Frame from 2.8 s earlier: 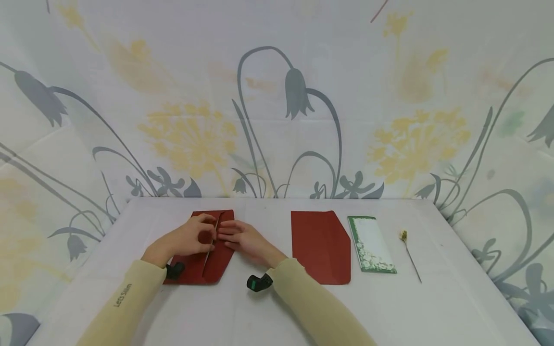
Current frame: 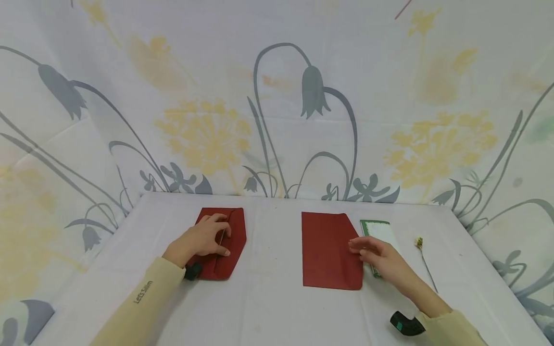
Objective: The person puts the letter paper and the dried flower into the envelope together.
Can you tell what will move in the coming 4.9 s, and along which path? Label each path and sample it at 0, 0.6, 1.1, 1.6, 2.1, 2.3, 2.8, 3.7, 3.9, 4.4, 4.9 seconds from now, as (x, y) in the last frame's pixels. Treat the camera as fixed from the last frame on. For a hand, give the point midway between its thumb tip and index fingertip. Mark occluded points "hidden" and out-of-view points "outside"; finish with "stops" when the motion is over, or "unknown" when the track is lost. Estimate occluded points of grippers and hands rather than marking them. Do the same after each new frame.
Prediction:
left hand: (231, 246) (231, 246) (242, 236) (270, 239) (299, 243) (312, 246) (331, 252) (337, 258) stops
right hand: (356, 247) (354, 269) (351, 275) stops

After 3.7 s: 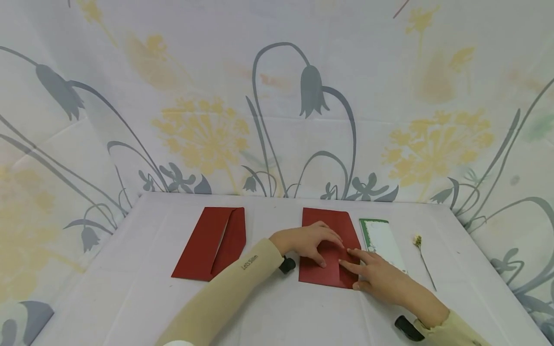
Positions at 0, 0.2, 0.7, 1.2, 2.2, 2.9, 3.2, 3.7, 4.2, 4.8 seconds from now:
right hand: (347, 273) (347, 274) (348, 275) (349, 276) (362, 259) (397, 241) (399, 246) (394, 250) stops

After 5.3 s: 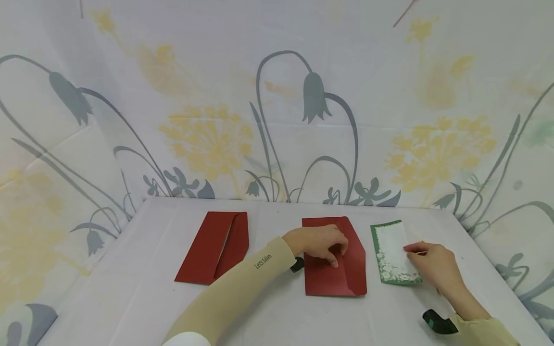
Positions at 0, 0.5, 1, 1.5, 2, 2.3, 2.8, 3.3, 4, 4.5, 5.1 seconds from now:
green-bordered letter paper: (396, 253) (396, 253) (394, 245) (377, 245) (370, 252) (366, 255) (359, 258) (355, 259) (352, 269) stops
right hand: (408, 251) (410, 253) (408, 246) (391, 245) (382, 252) (380, 256) (371, 259) (364, 259) (351, 259) (356, 254) (351, 252)

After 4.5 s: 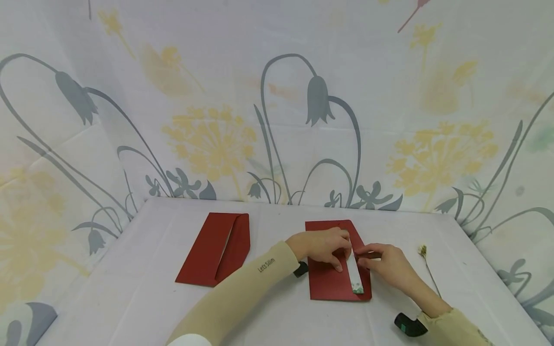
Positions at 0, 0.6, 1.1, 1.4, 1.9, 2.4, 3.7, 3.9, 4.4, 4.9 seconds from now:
right hand: (358, 257) (353, 255) (353, 265) (350, 266) (354, 263) (374, 258) (435, 264) (433, 265) (428, 265) (426, 267)

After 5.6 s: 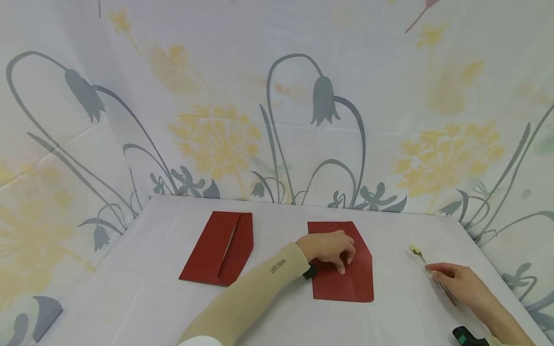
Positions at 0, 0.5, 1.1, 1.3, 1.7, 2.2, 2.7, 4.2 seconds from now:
dried yellow flower: (430, 272) (431, 269) (425, 265) (420, 263) (398, 257) (375, 257) (357, 255) (354, 275)
right hand: (429, 268) (431, 267) (423, 262) (418, 259) (397, 254) (374, 253) (356, 251) (346, 257)

